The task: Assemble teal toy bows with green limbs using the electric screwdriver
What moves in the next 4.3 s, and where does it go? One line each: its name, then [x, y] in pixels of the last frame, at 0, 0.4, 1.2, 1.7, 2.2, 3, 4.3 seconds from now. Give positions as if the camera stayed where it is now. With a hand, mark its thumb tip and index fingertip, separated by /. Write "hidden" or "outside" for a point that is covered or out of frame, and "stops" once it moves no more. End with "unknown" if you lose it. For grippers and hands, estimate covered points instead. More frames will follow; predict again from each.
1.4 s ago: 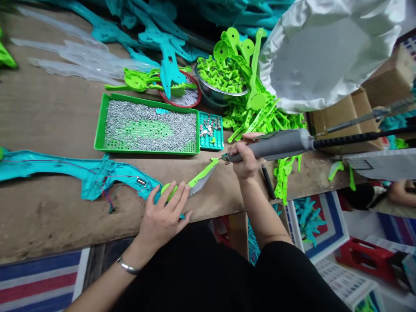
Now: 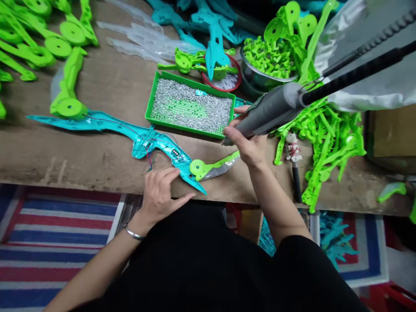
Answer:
grey electric screwdriver: [268, 113] [262, 97] stops
teal toy bow with green limbs: [146, 141] [142, 142] [188, 162] [198, 165] [197, 164] [196, 164] [192, 163]
left hand: [191, 191]/[181, 169] [182, 181]/[184, 172] [169, 175]/[174, 162] [182, 174]/[187, 162] [227, 165]/[227, 154] [229, 167]/[226, 168] [229, 169]/[227, 169]
right hand: [224, 129]/[235, 118] [230, 136]/[244, 115] [235, 190]/[233, 167] [238, 185]/[235, 177] [228, 167]/[225, 161] [234, 169]/[231, 170] [232, 175]/[231, 176]

